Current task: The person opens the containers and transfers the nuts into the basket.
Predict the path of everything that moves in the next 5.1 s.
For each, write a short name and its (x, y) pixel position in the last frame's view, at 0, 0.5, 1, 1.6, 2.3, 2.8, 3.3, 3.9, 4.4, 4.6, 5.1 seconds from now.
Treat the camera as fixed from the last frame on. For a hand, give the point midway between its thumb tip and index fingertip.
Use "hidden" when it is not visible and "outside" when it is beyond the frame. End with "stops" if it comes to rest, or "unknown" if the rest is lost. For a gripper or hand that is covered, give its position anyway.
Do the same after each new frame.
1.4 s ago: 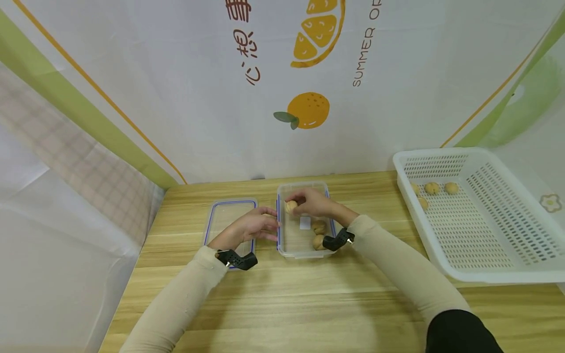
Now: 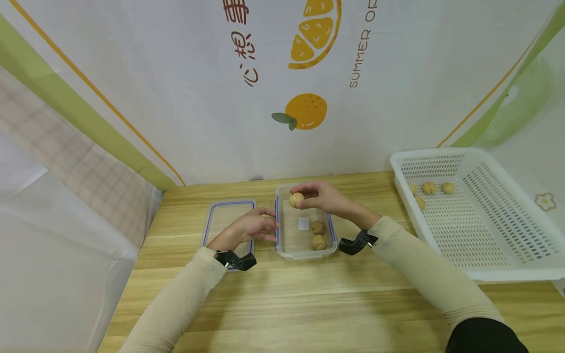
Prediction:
tan walnut: (297, 199) (315, 192) (339, 179) (370, 175) (410, 176) (428, 177) (436, 185) (440, 198) (439, 204) stops
right hand: (289, 199) (307, 192) (332, 179) (363, 173) (405, 174) (425, 176) (433, 183) (433, 198) (432, 204) stops

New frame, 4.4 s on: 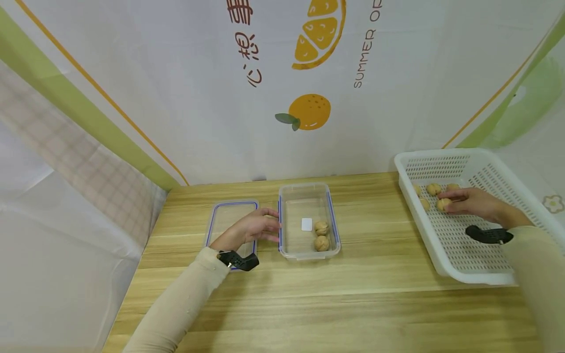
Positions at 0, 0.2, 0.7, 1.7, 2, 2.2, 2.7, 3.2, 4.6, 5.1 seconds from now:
right hand: (437, 205) (436, 205) (436, 205) (437, 200) (443, 193) (449, 186) (455, 180) (441, 181) (371, 182) (346, 184)

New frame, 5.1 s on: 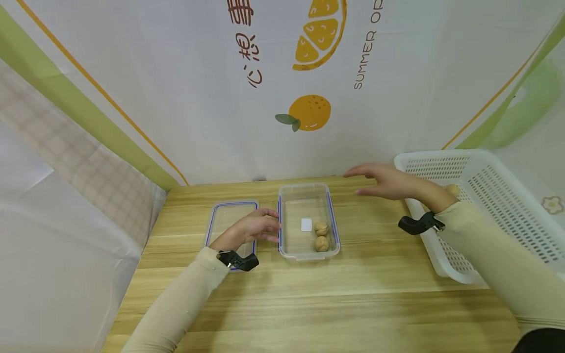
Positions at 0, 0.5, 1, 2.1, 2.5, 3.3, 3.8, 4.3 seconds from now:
tan walnut: (321, 228) (321, 228) (321, 228) (319, 228) (311, 223) (299, 216) (294, 205) (297, 198)
right hand: (346, 185) (322, 194) (309, 211) (313, 228) (304, 225) (293, 218) (288, 207) (290, 199)

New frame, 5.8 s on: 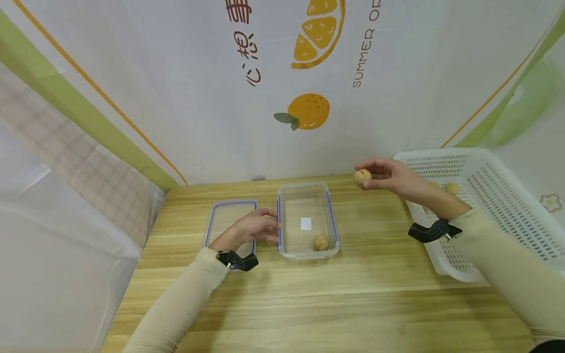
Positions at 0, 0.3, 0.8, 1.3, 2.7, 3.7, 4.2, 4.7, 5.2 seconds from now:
tan walnut: (362, 177) (380, 175) (411, 172) (440, 173) (460, 197) hidden hidden (460, 201) (460, 201)
right hand: (355, 178) (374, 174) (407, 171) (434, 172) (456, 197) unknown

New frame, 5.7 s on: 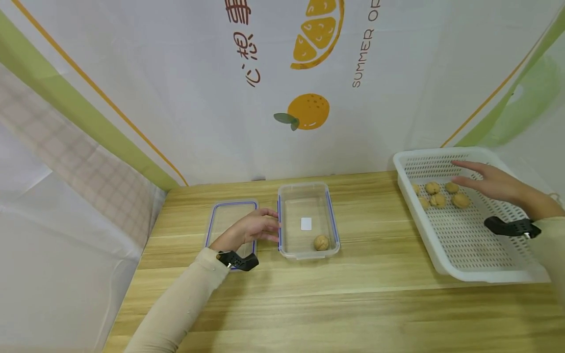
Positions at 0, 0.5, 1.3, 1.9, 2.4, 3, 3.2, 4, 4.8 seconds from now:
right hand: (449, 169) (425, 168) (374, 175) (346, 187) (324, 195) (306, 215) (305, 223) (315, 240) (314, 246)

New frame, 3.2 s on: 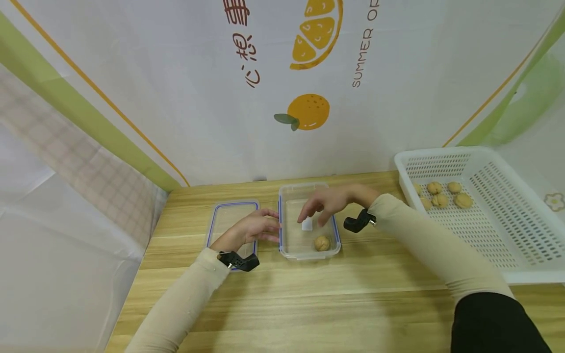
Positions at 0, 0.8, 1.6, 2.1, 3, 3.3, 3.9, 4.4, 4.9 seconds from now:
tan walnut: (322, 243) (322, 243) (321, 244) (320, 244) (304, 227) (303, 217) (322, 199) (355, 191) (392, 187)
right hand: (305, 224) (315, 240) (315, 246) (315, 246) (299, 228) (299, 218) (318, 198) (351, 191) (390, 186)

